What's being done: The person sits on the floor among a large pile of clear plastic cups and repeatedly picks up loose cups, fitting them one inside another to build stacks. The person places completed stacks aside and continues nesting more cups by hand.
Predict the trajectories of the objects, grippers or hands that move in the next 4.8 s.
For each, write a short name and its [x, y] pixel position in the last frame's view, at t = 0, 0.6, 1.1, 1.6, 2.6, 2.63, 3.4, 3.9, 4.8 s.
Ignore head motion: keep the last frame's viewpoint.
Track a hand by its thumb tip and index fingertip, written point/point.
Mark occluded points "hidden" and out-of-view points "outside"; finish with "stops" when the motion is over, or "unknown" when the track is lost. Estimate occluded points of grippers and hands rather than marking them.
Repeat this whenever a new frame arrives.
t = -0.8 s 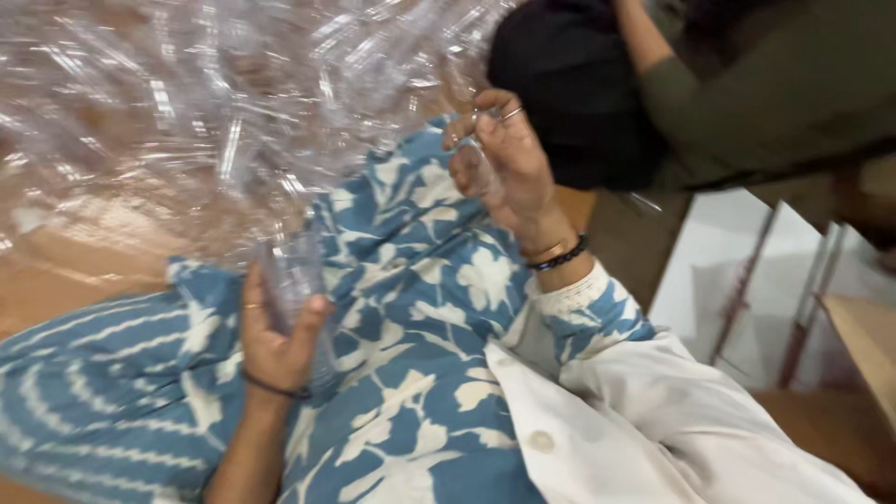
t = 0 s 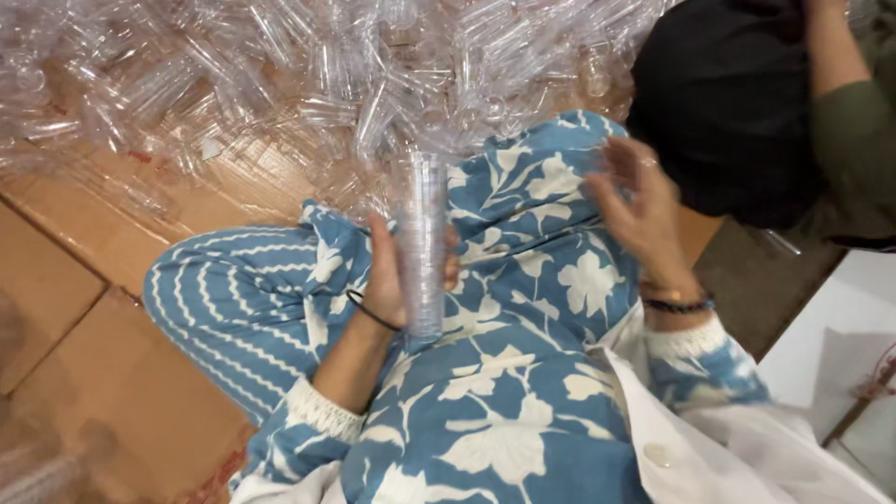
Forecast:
stack of clear plastic cups: [423, 245] [448, 246] [407, 168] [423, 160] [300, 157] [300, 161] [287, 179] [402, 241] [421, 220]
clear plastic cup: hidden hidden hidden hidden [492, 205] [496, 208] [647, 261] hidden hidden
left hand: [365, 217]/[448, 231] [436, 287]/[443, 277] [423, 236]/[377, 190] [453, 235]/[397, 181] [285, 187]/[327, 136] [283, 189]/[324, 137] [249, 192]/[287, 159] [364, 219]/[422, 217] [438, 248]/[400, 188]
right hand: [603, 181]/[627, 135] [449, 231]/[471, 158] [433, 217]/[404, 199] [466, 177]/[411, 182] [485, 177]/[459, 177] [490, 177]/[465, 175] [649, 266]/[663, 249] [555, 166]/[550, 146] [442, 193]/[436, 167]

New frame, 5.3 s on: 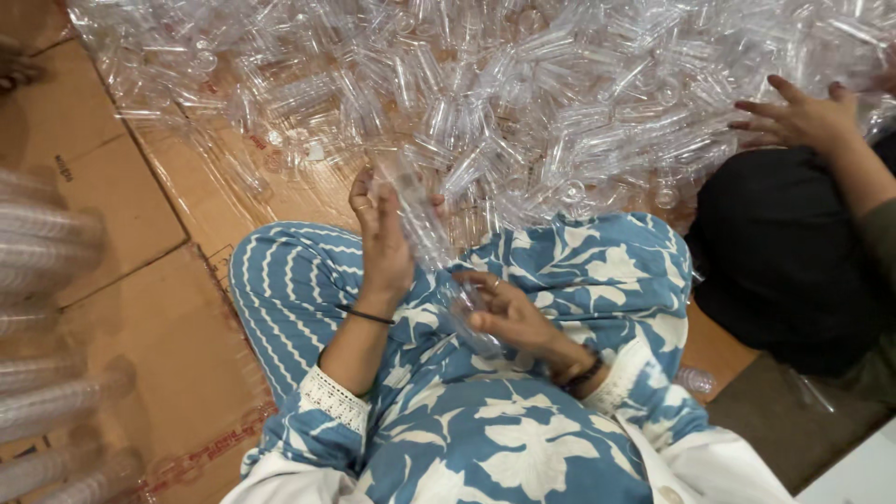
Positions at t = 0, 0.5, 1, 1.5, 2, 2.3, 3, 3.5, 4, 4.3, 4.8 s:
stack of clear plastic cups: [417, 224] [477, 208] [486, 245] [471, 252] [487, 207] [488, 207] [472, 264] [473, 209] [487, 251] [495, 268] [486, 276]
left hand: [388, 192]/[381, 168] [483, 269]/[453, 213] [442, 255]/[482, 244] [440, 259]/[464, 232] [457, 266]/[453, 222] [443, 258]/[450, 216] [430, 208]/[431, 177] [465, 264]/[445, 218] [478, 285]/[456, 226] [492, 303]/[471, 249] [459, 278]/[470, 257]
right hand: [471, 316]/[459, 272] [483, 259]/[489, 223] [541, 182]/[523, 155] [508, 200]/[509, 155] [501, 205]/[540, 120] [528, 203]/[545, 115] [483, 288]/[477, 236] [565, 200]/[565, 159] [557, 194]/[511, 205] [544, 189]/[510, 215] [552, 234]/[525, 229]

